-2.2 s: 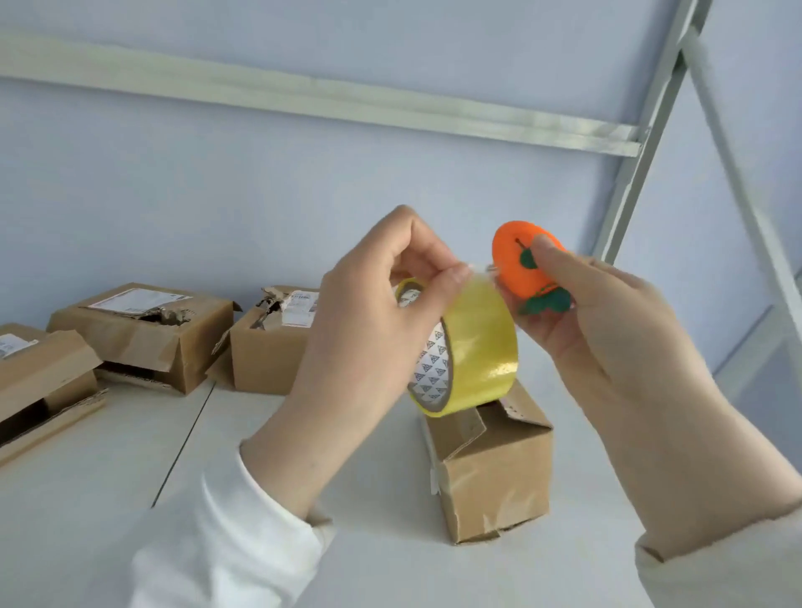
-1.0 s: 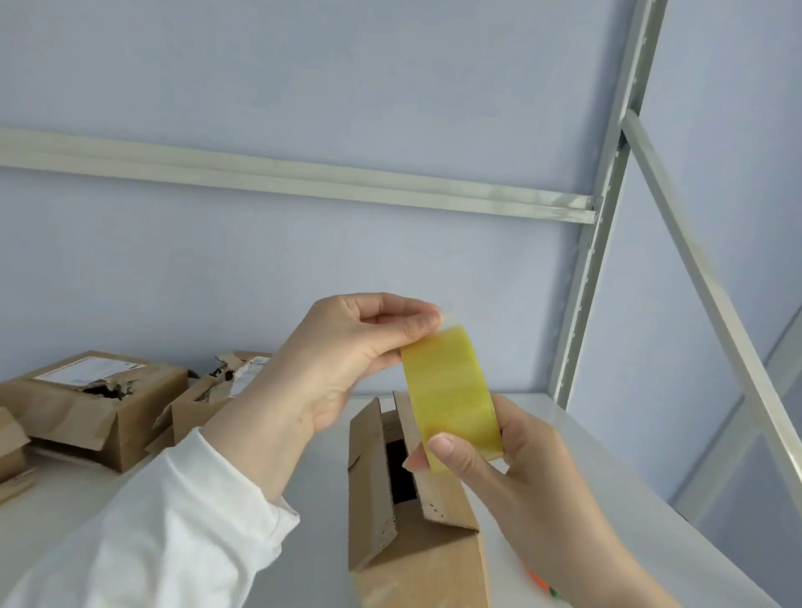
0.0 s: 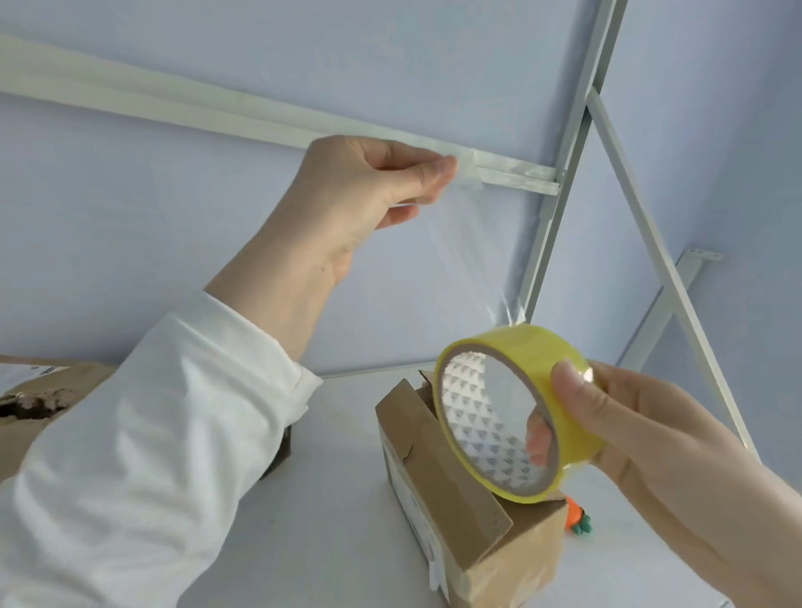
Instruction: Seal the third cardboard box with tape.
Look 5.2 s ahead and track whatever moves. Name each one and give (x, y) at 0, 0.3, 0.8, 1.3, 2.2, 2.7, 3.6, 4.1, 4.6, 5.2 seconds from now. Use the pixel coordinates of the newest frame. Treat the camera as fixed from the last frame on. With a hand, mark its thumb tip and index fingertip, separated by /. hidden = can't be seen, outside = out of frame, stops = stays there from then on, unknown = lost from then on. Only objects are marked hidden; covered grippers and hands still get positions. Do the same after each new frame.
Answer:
yellow tape roll: (516, 411) (553, 439) (570, 476) (557, 465) (552, 464) (550, 462) hidden hidden outside outside
cardboard box with white label: (466, 501) (466, 501) (466, 501) (466, 501) (471, 491) (473, 502) hidden hidden (489, 508) (563, 513)
left hand: (454, 169)/(448, 173) (442, 159)/(434, 160) (421, 347)/(415, 352) (438, 383)/(430, 388) (434, 430)/(443, 434) (459, 375)/(442, 413) unknown
right hand: (564, 383)/(514, 433) (569, 358)/(539, 468) (535, 388)/(561, 475) (512, 385)/(521, 442) (507, 386)/(513, 440) (505, 373)/(520, 433) unknown

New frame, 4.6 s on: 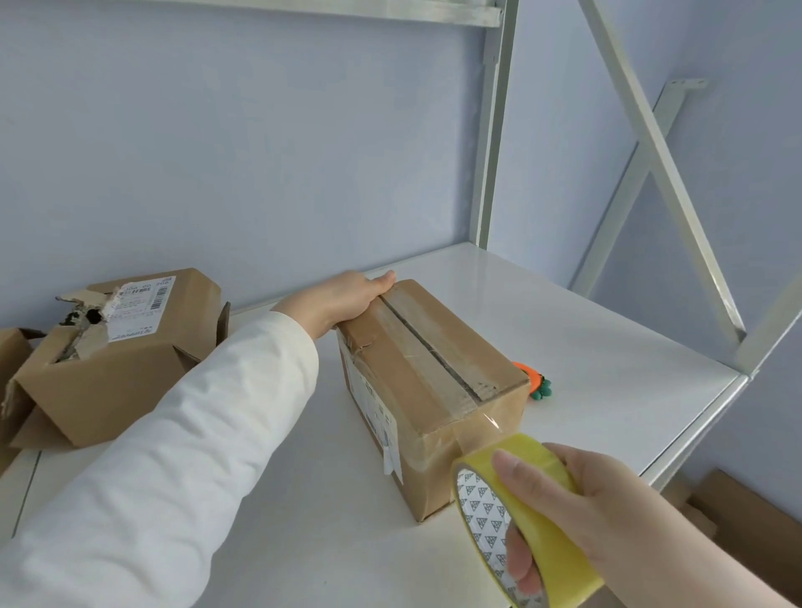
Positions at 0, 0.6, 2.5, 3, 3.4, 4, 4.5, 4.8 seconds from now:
yellow tape roll: (526, 524) (523, 513) hidden hidden hidden (525, 386) (553, 334) (549, 375)
cardboard box with white label: (429, 395) (521, 379) (373, 334) (396, 350) (410, 352) (428, 344) (440, 348) (444, 350)
left hand: (396, 272)/(394, 310) (457, 483)/(514, 344) (320, 253)/(361, 235) (323, 253)/(364, 241) (324, 255)/(367, 240) (325, 252)/(366, 240) (330, 253)/(372, 243) (331, 254)/(374, 244)

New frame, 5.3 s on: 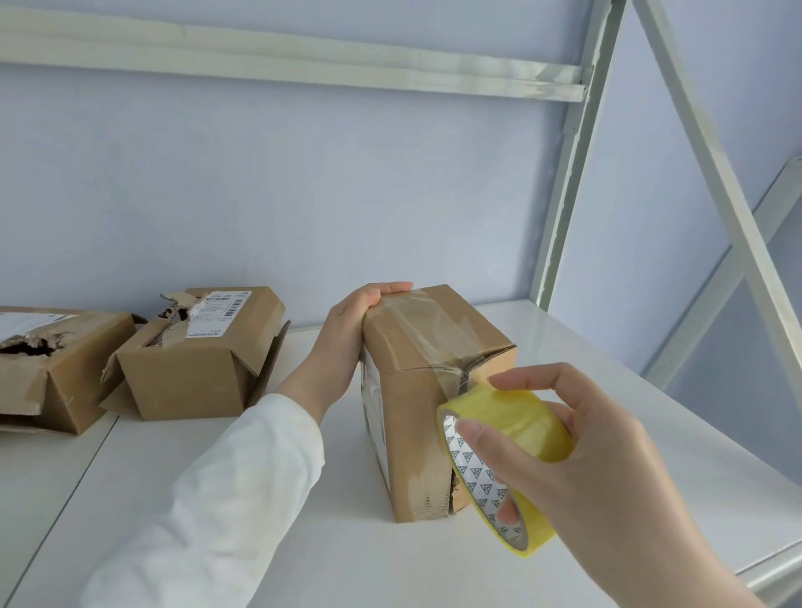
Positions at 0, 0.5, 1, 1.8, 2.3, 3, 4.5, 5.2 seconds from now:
yellow tape roll: (504, 466) (506, 455) (526, 458) (515, 462) (516, 453) (406, 315) (524, 393) (575, 490)
cardboard box with white label: (432, 399) (439, 394) (440, 398) (446, 403) (440, 404) (419, 432) (405, 439) (413, 436)
left hand: (377, 292)/(414, 285) (444, 401)/(462, 310) (447, 398)/(466, 325) (443, 400)/(468, 324) (445, 427)/(518, 324) (369, 377)/(379, 320) (350, 375)/(380, 335) (350, 376)/(383, 337)
right hand: (448, 429)/(482, 388) (456, 415)/(486, 376) (474, 422)/(501, 376) (480, 457)/(501, 403) (476, 432)/(504, 388) (387, 307)/(392, 243) (540, 380)/(477, 321) (564, 474)/(555, 448)

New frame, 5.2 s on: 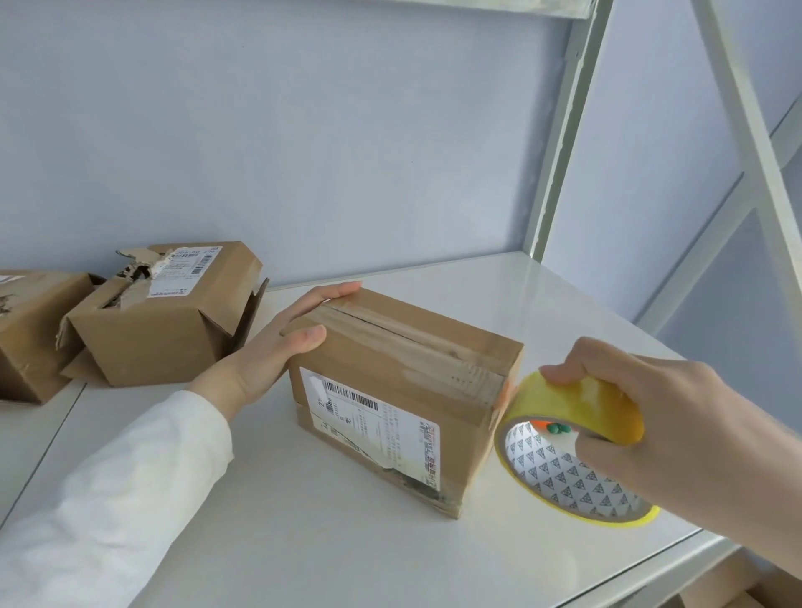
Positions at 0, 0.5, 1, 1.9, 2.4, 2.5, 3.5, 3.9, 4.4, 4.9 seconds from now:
yellow tape roll: (576, 446) (600, 412) (566, 450) (518, 455) (439, 427) (433, 429) (431, 427) (426, 431) (432, 440) (432, 440)
orange carrot-shaped cutter: (549, 427) (549, 427) (549, 427) (549, 427) (549, 427) (549, 427) (549, 427) (554, 388) (480, 329) (429, 343)
cardboard box with white label: (401, 395) (402, 395) (403, 394) (390, 360) (367, 311) (374, 318) (389, 314) stops
left hand: (330, 334)/(366, 291) (339, 333)/(368, 290) (336, 357)/(358, 274) (421, 407)/(485, 313) (385, 333)/(407, 249) (414, 326)/(416, 263) (384, 346)/(371, 361) (419, 370)/(406, 356) (413, 364)/(400, 353) (393, 359)/(409, 371)
right hand: (564, 431)/(558, 404) (596, 403)/(557, 371) (551, 446)/(537, 422) (493, 445)/(499, 387) (399, 439)/(448, 346) (401, 438)/(440, 352) (503, 378)/(499, 360) (526, 387)/(523, 376) (443, 336)/(430, 314) (404, 356)/(391, 342)

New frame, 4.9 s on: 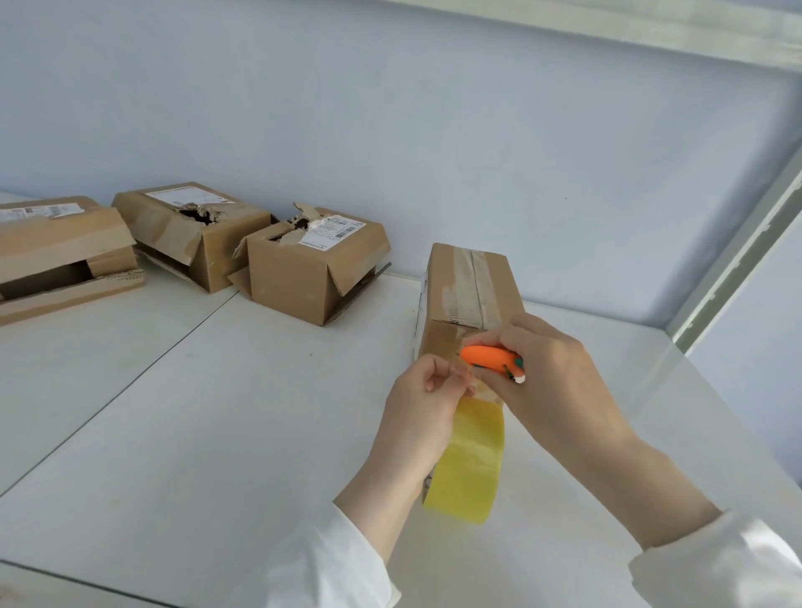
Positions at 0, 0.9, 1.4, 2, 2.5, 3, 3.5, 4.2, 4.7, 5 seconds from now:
yellow tape roll: (465, 459) (464, 459) (465, 458) (463, 460) (463, 460) (454, 476) (399, 487) (401, 469) (354, 442) (230, 415)
orange carrot-shaped cutter: (493, 360) (516, 361) (555, 352) (514, 369) (507, 321) (519, 314) (433, 377) (427, 371) (371, 363) (262, 344)
left hand: (461, 369)/(470, 385) (460, 366)/(467, 384) (460, 366)/(467, 382) (462, 369)/(468, 385) (462, 370)/(468, 386) (457, 380)/(462, 404) (410, 404)/(417, 413) (430, 442)/(342, 344) (352, 389)/(350, 411) (199, 344)/(218, 372)
right hand: (470, 369)/(463, 350) (494, 373)/(480, 351) (518, 362)/(513, 343) (500, 373)/(486, 362) (469, 338)/(467, 301) (481, 307)/(462, 277) (418, 372)/(390, 356) (394, 365)/(394, 350) (366, 353)/(369, 314) (228, 361)/(208, 329)

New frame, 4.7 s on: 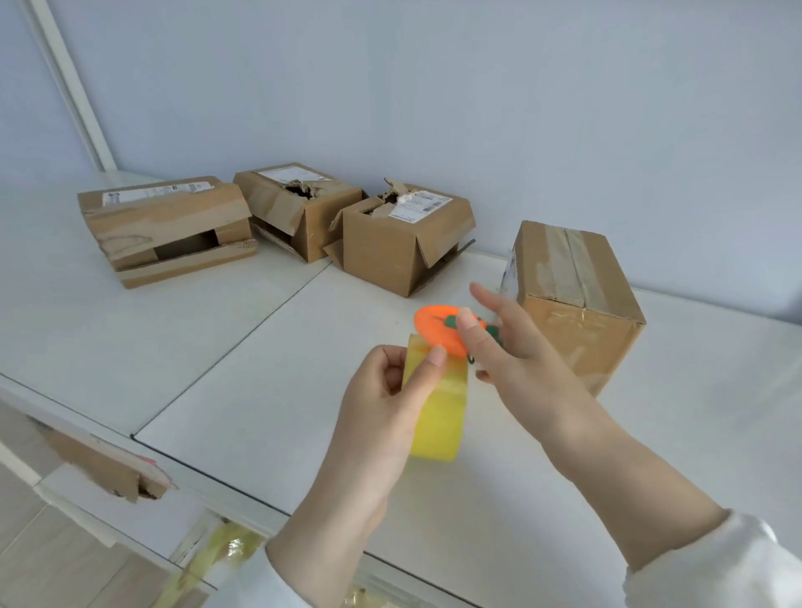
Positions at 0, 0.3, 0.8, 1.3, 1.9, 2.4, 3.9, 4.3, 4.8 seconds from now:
yellow tape roll: (435, 399) (325, 364) (316, 301) stops
orange carrot-shaped cutter: (451, 330) (353, 306) (354, 297) stops
cardboard box with white label: (573, 303) (573, 303) (573, 303) (559, 302) (561, 363) (542, 366) (542, 388) (548, 388) (552, 384)
left hand: (440, 342)/(436, 365) (304, 294)/(318, 322) (415, 259)/(424, 246) (578, 301)/(567, 272) (625, 251)/(617, 251) (566, 321)/(573, 273) (433, 282)/(470, 296) (436, 293)/(487, 312) (432, 280)/(458, 287)
right hand: (455, 309)/(458, 274) (328, 310)/(313, 280) (520, 267)/(529, 243) (580, 305)/(578, 268) (703, 310)/(636, 289) (562, 325)/(576, 267) (734, 367)/(639, 354) (729, 367)/(634, 340) (790, 392)/(713, 364)

